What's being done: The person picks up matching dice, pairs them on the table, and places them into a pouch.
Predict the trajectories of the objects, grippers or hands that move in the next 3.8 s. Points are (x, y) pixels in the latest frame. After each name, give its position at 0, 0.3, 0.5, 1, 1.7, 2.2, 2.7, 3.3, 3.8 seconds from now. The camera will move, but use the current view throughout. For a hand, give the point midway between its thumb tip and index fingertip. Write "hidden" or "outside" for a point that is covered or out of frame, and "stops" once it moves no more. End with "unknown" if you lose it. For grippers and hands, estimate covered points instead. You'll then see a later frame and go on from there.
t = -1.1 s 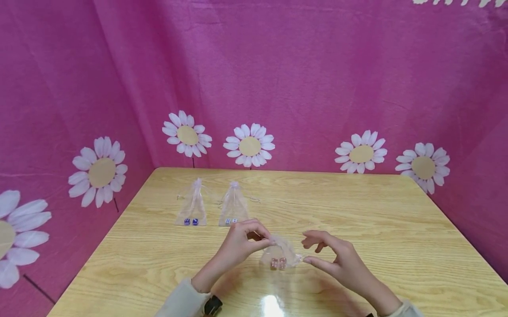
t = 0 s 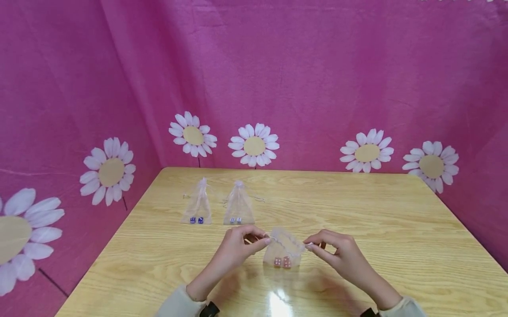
sheer drawstring pouch: (283, 249) (283, 250) (283, 250) (284, 249) (285, 248) (287, 238) (286, 223) stops
red die: (287, 262) (287, 262) (288, 261) (290, 263) (289, 257) (292, 248) (290, 232) stops
left hand: (272, 237) (272, 239) (266, 235) (255, 231) (246, 226) (248, 214) (253, 201) (254, 190) (257, 189)
right hand: (307, 242) (307, 240) (309, 237) (318, 232) (334, 230) (336, 221) (329, 211) (320, 200) (317, 200)

